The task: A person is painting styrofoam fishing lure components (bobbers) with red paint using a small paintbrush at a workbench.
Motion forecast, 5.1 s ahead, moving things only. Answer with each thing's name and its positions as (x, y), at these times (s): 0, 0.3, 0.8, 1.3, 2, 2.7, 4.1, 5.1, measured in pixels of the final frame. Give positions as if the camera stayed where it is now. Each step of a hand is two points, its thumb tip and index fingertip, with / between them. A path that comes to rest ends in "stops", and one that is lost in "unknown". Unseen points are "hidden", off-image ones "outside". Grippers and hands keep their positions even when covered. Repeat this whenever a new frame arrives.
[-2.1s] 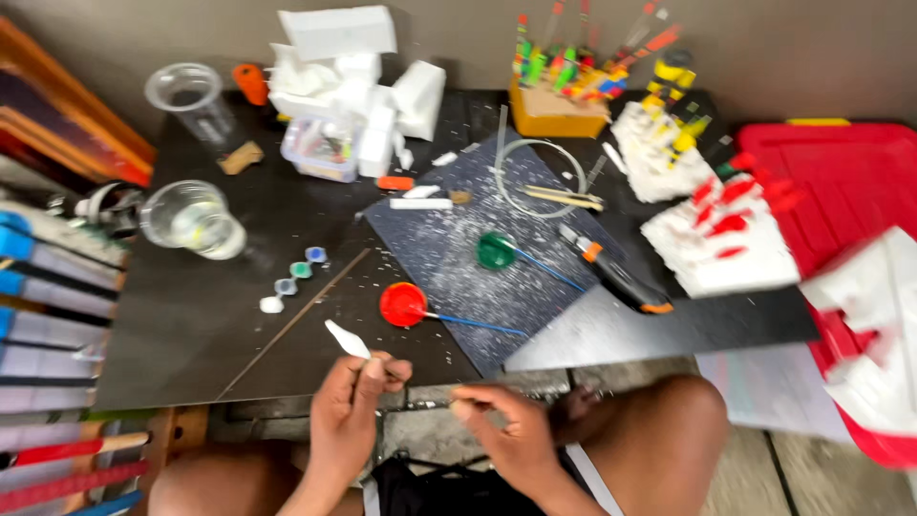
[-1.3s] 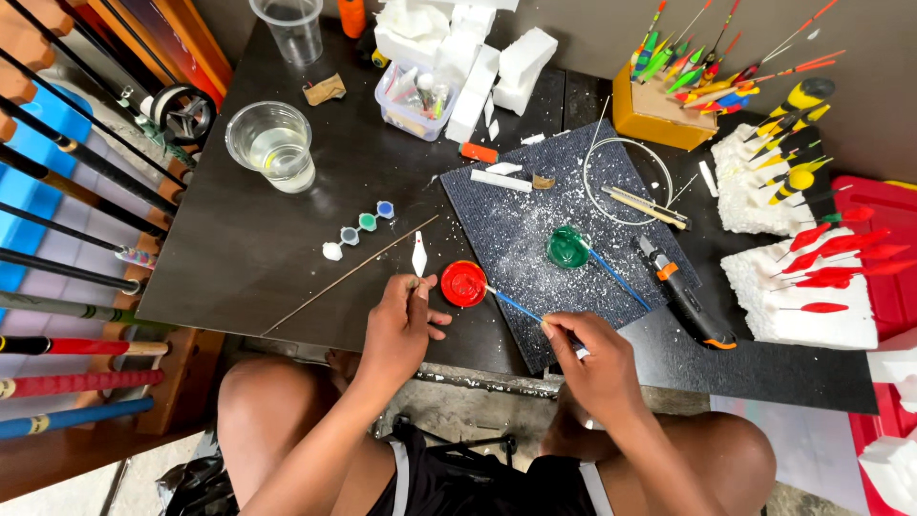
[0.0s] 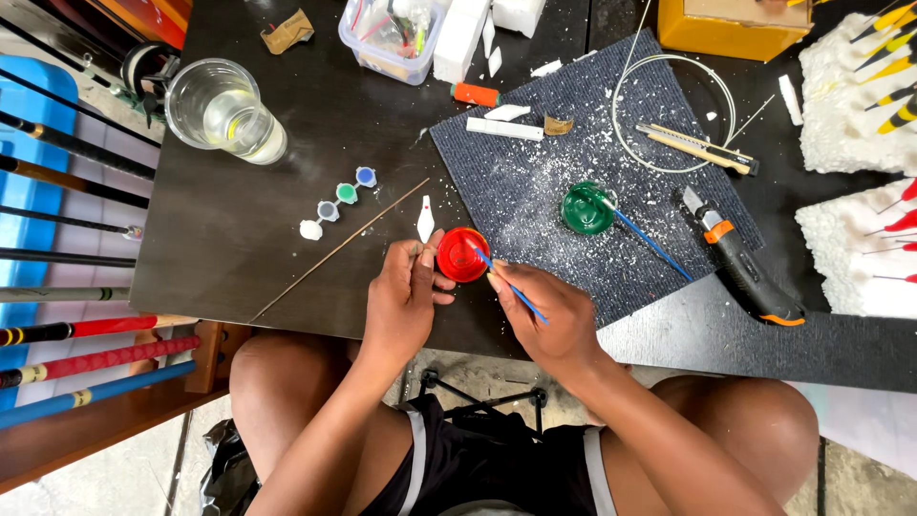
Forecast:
small foam bobber on a stick: (426, 221) (426, 220) (429, 221) (447, 235) (433, 225) (439, 225) (511, 269) (513, 276)
blue paintbrush with red tip: (507, 282) (516, 282) (533, 270) (556, 266) (568, 257) (568, 247) (632, 305) (643, 345)
small red paint cup: (463, 254) (462, 253) (462, 253) (471, 255) (499, 246) stops
left hand: (422, 258)/(429, 260) (426, 252)/(433, 256) (428, 253)/(435, 259) (443, 258)/(452, 260) (436, 258)/(446, 259) (450, 257)/(458, 258) (500, 321)/(507, 312) (493, 320)/(504, 316)
right hand: (499, 282)/(496, 276) (506, 275)/(497, 272) (526, 266)/(511, 265) (549, 261)/(533, 263) (562, 253)/(543, 249) (567, 238)/(546, 244) (647, 300)/(623, 302) (651, 347)/(631, 331)

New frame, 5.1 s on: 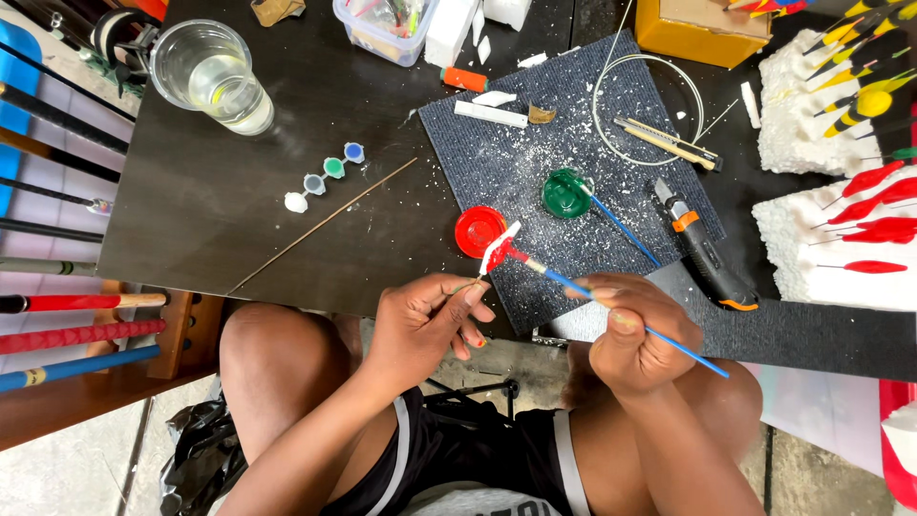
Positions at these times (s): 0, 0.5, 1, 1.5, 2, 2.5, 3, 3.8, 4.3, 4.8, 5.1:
blue paintbrush with red tip: (616, 312) (606, 321) (593, 341) (589, 342) (596, 336) (593, 352) (606, 345) (602, 346) (597, 340) (607, 329) (612, 323)
right hand: (623, 313)/(605, 302) (601, 322)/(593, 310) (588, 343)/(580, 331) (585, 345)/(575, 329) (590, 336)/(581, 317) (587, 361)/(577, 336) (600, 349)/(592, 325) (600, 361)/(590, 332) (591, 349)/(590, 327) (608, 342)/(597, 316) (620, 333)/(602, 312)

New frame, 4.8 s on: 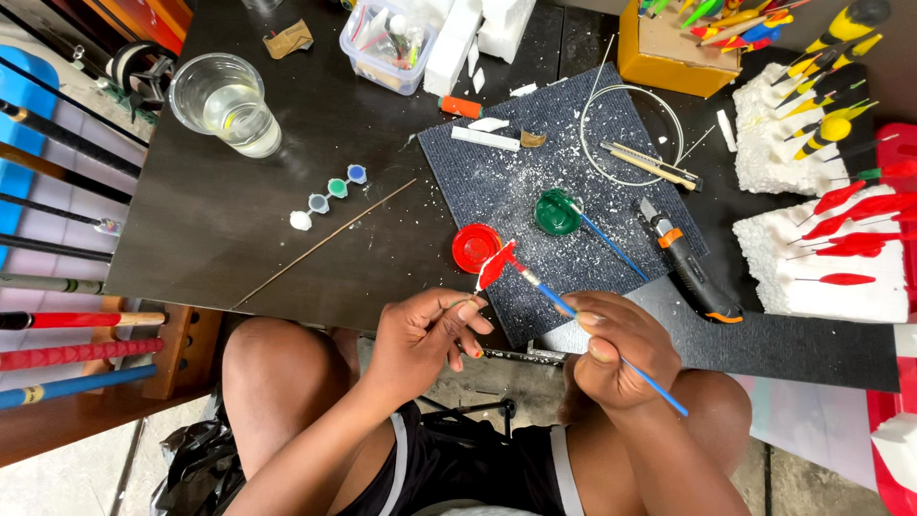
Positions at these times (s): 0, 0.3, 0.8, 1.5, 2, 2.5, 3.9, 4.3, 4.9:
blue paintbrush with red tip: (596, 335) (600, 330) (605, 338) (586, 346) (585, 360) (589, 334) (562, 357) (567, 361) (569, 360)
right hand: (597, 347)/(586, 324) (608, 339)/(591, 321) (616, 351)/(600, 329) (588, 353)/(579, 330) (586, 367)/(578, 345) (592, 347)/(589, 328) (561, 367)/(558, 341) (564, 369)/(559, 348) (571, 369)/(570, 346)

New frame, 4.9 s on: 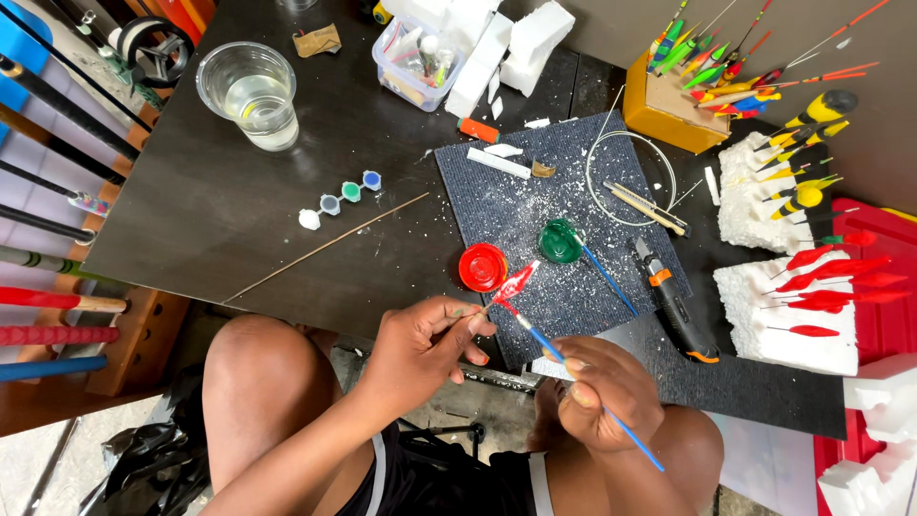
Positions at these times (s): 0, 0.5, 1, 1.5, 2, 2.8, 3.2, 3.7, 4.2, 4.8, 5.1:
small foam bobber on a stick: (514, 282) (515, 288) (512, 281) (511, 282) (515, 288) (518, 291) (517, 295) (516, 296) (515, 293) (461, 233) (468, 235)
blue paintbrush with red tip: (582, 384) (603, 383) (587, 384) (589, 382) (600, 378) (621, 375) (611, 389) (616, 385) (609, 405) (551, 294) (534, 281)
left hand: (477, 321)/(487, 322) (476, 324)/(487, 324) (476, 324)/(487, 321) (477, 324)/(486, 320) (478, 324)/(488, 324) (478, 325)/(488, 325) (482, 328)/(493, 329) (484, 326)/(490, 324) (481, 325)/(488, 324) (438, 270)/(441, 270) (450, 272)/(454, 272)
right hand: (585, 392)/(583, 370) (609, 389)/(600, 368) (586, 392)/(583, 373) (588, 390)/(584, 370) (602, 392)/(598, 366) (627, 394)/(623, 366) (611, 411)/(607, 379) (615, 406)/(603, 369) (600, 426)/(593, 389) (546, 286)/(536, 284) (529, 271)/(518, 270)

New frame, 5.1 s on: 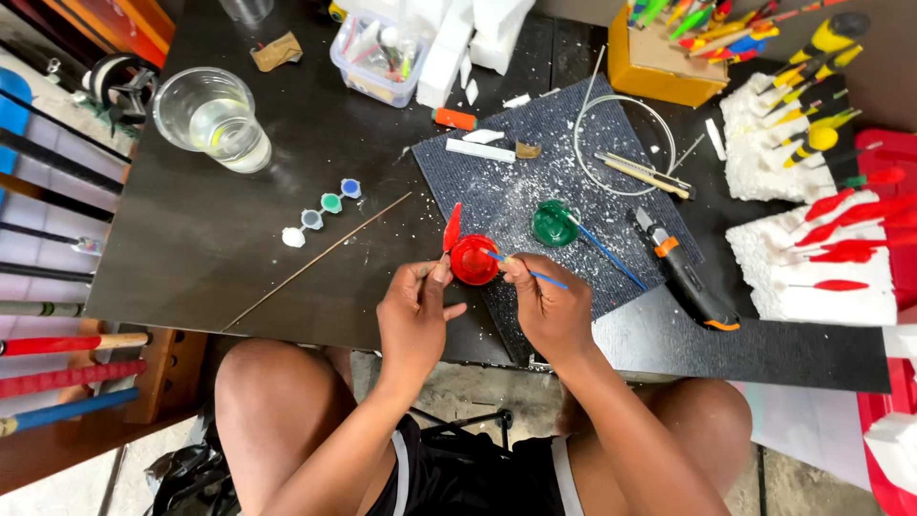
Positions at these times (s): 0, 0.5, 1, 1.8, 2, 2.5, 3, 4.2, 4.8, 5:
small foam bobber on a stick: (451, 229) (452, 227) (458, 229) (491, 254) (498, 261) (501, 264) (497, 264) (510, 270) stops
blue paintbrush with red tip: (523, 269) (525, 274) (543, 260) (604, 284) (603, 287) (611, 292) (591, 313) (626, 314) (627, 312) (627, 320)
left hand: (437, 270)/(443, 269) (439, 270)/(445, 267) (440, 269)/(443, 268) (473, 298)/(474, 292) (480, 302)/(479, 295) (478, 307)/(484, 302) stops
right hand: (517, 260)/(506, 260) (516, 263)/(502, 275) (549, 242)/(528, 261) (602, 275)/(605, 279) (603, 279)/(606, 283) (608, 282)/(612, 287) (575, 304)/(583, 308) (618, 306)/(616, 316) (618, 301)/(621, 315) (617, 312)/(620, 322)

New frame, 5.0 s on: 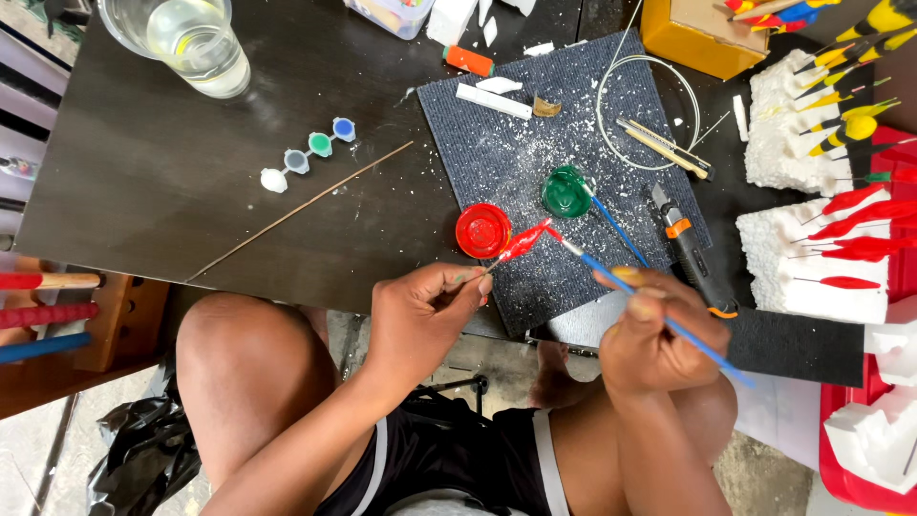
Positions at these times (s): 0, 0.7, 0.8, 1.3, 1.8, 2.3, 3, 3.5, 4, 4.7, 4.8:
blue paintbrush with red tip: (648, 304) (610, 332) (593, 347) (624, 335) (640, 351) (622, 358) (643, 347) (652, 347) (655, 344) (645, 332) (658, 332)
right hand: (639, 294)/(638, 305) (591, 344)/(608, 331) (563, 353)/(584, 337) (599, 352)/(615, 333) (621, 366)/(647, 347) (599, 374)/(626, 347) (629, 364)/(644, 335) (646, 364)/(653, 338) (653, 362)/(651, 335) (643, 342)/(633, 326) (663, 345)/(656, 331)

